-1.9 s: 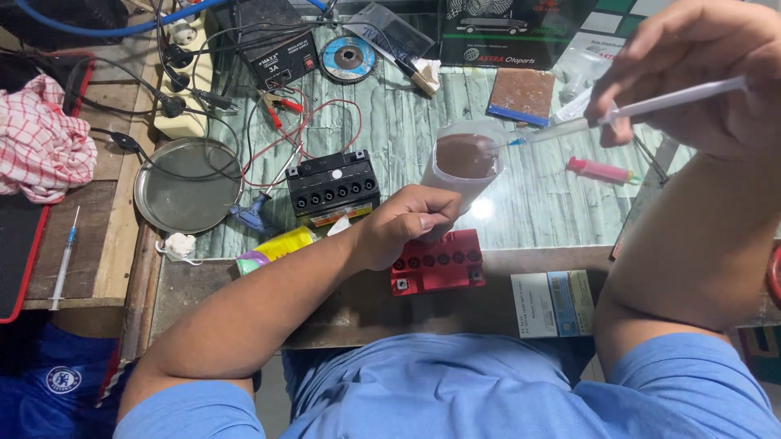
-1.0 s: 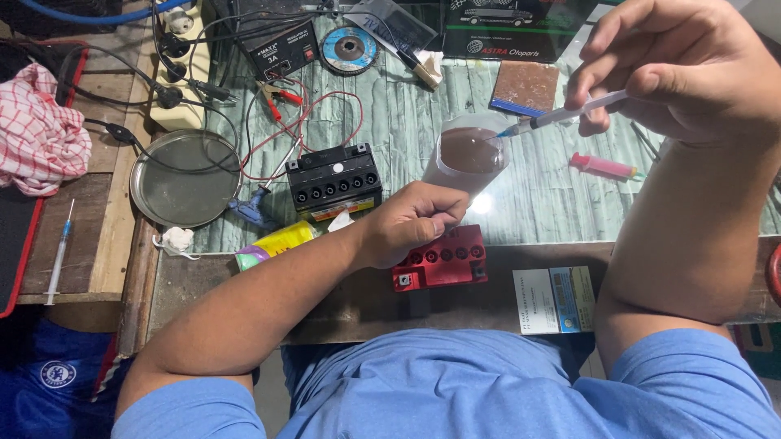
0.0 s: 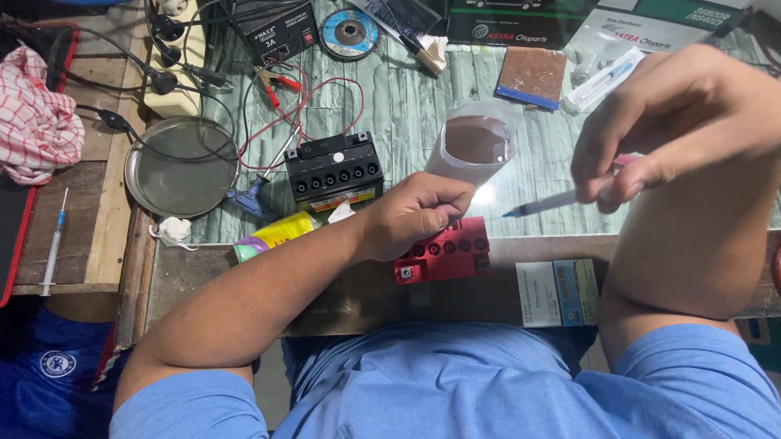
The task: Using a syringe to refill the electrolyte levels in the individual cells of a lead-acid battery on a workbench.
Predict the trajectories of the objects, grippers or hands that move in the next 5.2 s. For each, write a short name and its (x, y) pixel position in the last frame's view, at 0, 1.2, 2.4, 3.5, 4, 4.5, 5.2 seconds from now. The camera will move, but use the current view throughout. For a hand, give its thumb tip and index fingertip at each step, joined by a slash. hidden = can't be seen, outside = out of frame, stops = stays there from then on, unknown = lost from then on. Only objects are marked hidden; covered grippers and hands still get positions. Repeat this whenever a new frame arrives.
clear syringe with blue needle hub: (559, 200) (494, 235) (487, 237) stops
left hand: (447, 220)/(432, 219) (453, 217)/(456, 229) (452, 229)/(443, 227) (456, 237)/(461, 235) (476, 239)/(489, 228) (479, 238)/(500, 213) (482, 239)/(503, 227)
right hand: (626, 195)/(596, 179) (523, 248)/(501, 242) (507, 238)/(490, 233) (499, 243)/(477, 229) (497, 241)/(474, 236) (503, 237)/(479, 218) (504, 245)/(491, 238)

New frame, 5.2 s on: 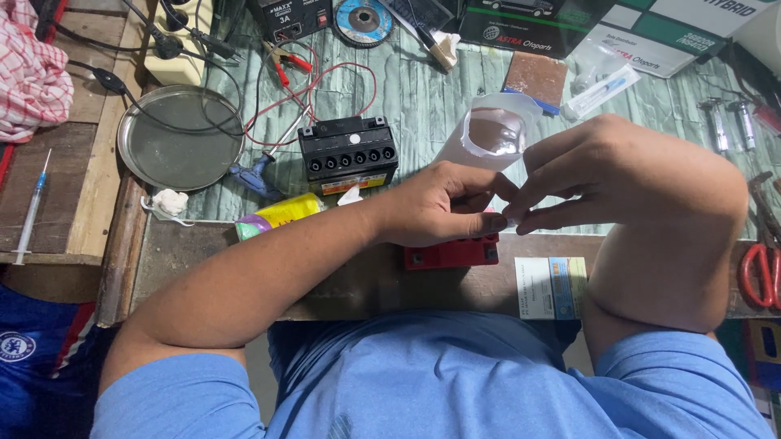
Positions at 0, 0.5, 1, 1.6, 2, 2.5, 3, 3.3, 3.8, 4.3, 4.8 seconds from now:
left hand: (503, 225)/(523, 214) (505, 226)/(523, 222) (508, 220)/(516, 220) (507, 222)/(513, 223) (504, 222)/(501, 224) (505, 223)/(501, 225) (505, 223)/(502, 226) (499, 219)/(500, 220) (502, 217)/(505, 225) (503, 226)/(503, 222) (503, 224)/(513, 224)
right hand: (526, 230)/(512, 223) (523, 231)/(513, 219) (518, 229)/(503, 209) (521, 225)/(509, 214) (521, 229)/(521, 213) (525, 230)/(537, 215) (531, 233)/(532, 214) (537, 235)/(529, 212) (547, 227)/(529, 201) (550, 225)/(532, 196) (573, 208)/(540, 189)

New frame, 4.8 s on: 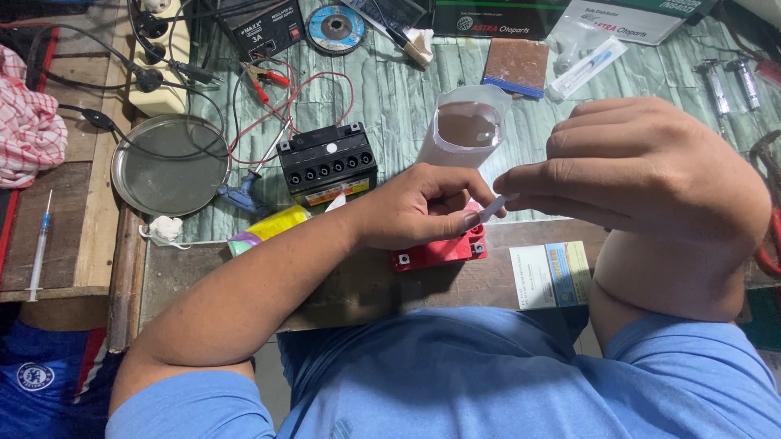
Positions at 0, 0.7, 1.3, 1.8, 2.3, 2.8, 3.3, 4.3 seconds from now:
clear syringe with blue needle hub: (484, 215) (486, 209) (489, 214) (535, 225) (693, 108) (612, 92) (581, 98) (582, 97)
left hand: (479, 219)/(490, 218) (476, 218)/(484, 213) (478, 222)/(451, 198) (467, 222)/(437, 201) (469, 211)/(432, 204) stops
right hand: (535, 199)/(502, 182) (516, 213)/(488, 162) (508, 203)/(469, 215) (589, 221)/(505, 236) outside/(705, 73) (740, 72)/(619, 56) (659, 86)/(611, 52) (652, 82)/(656, 52)

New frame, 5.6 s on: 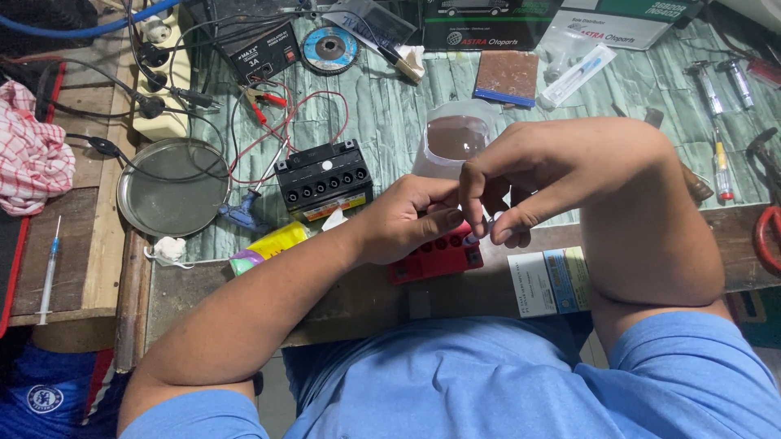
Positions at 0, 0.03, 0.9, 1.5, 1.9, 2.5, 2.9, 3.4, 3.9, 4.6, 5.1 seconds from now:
clear syringe with blue needle hub: (484, 230) (483, 231) (473, 233) (471, 241) (473, 242) (471, 236) (470, 237) (477, 232) (477, 233) (483, 220) (470, 229)
left hand: (456, 216)/(478, 232) (448, 215)/(478, 231) (422, 205)/(469, 227) (450, 196)/(472, 230) (451, 197)/(436, 225) (453, 197)/(429, 225) (457, 216)/(427, 229) (476, 232)/(477, 219) (477, 242)/(480, 230) (473, 233)/(485, 207) (472, 234)/(481, 211)
right hand: (501, 240)/(482, 228) (500, 241)/(481, 229) (488, 241)/(469, 219) (490, 257)/(482, 246) (489, 258)/(482, 249) (485, 238)/(475, 246) (494, 249)/(473, 250) (499, 241)/(479, 238) (507, 248)/(484, 239) (511, 221)/(497, 216) (490, 237)/(473, 225)

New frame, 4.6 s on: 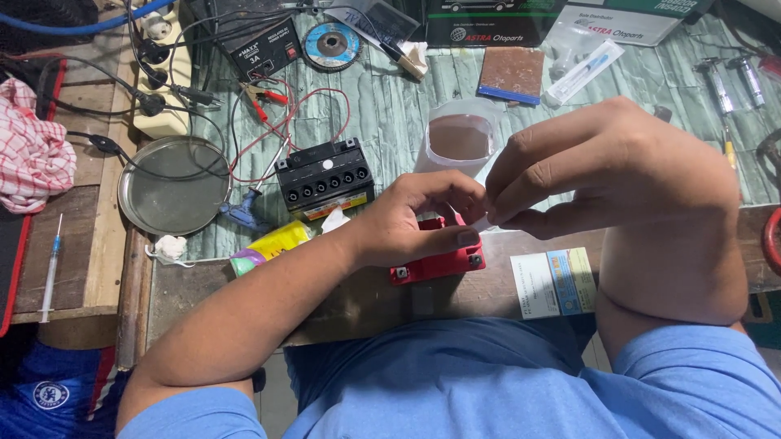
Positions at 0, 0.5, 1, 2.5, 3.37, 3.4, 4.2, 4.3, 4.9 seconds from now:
clear syringe with blue needle hub: (483, 223) (471, 232) (467, 235) (462, 229) (471, 235) stops
left hand: (474, 236)/(487, 209) (473, 237)/(482, 213) (467, 235)/(467, 220) (462, 232)/(470, 223) (471, 238)/(473, 226) (469, 240)/(470, 226) (478, 251)/(461, 235) (476, 251)/(463, 235) (473, 247)/(465, 234)
right hand: (512, 225)/(497, 220) (491, 241)/(474, 228) (472, 247)/(473, 223) (462, 242)/(459, 219) (476, 247)/(467, 235) (475, 244)/(468, 234) (479, 247)/(475, 239) (479, 244)/(467, 235) (475, 239)/(463, 235)

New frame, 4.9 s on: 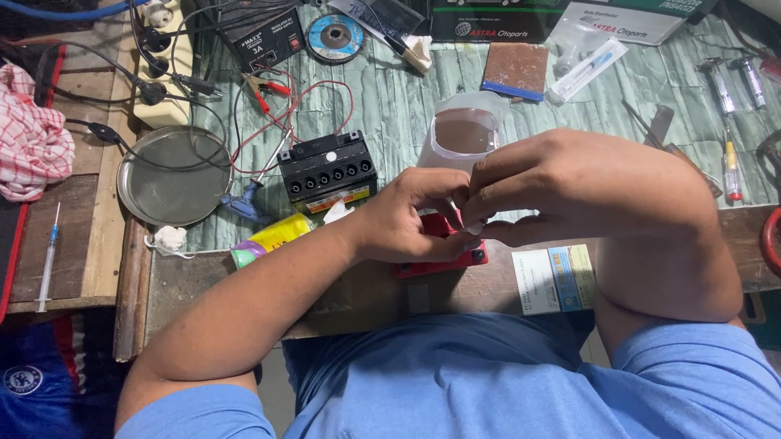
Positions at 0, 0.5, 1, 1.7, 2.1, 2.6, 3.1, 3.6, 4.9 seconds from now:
clear syringe with blue needle hub: (473, 228) (472, 225) (474, 223) (477, 221) (478, 219) (537, 192) (637, 78) (601, 97) hidden
left hand: (478, 240)/(469, 228) (477, 237)/(465, 225) (478, 236)/(468, 225) (476, 237)/(472, 223) (449, 221)/(450, 207) (431, 203)/(437, 198) (426, 198)/(434, 200) (433, 203)/(447, 205) (444, 217)/(455, 215)
right hand: (481, 232)/(469, 228) (493, 223)/(481, 212) (500, 229)/(483, 203) (493, 249)/(466, 207) (499, 215)/(435, 211) (627, 155)/(512, 178) (747, 43)/(657, 41) (744, 70)/(613, 52) unknown

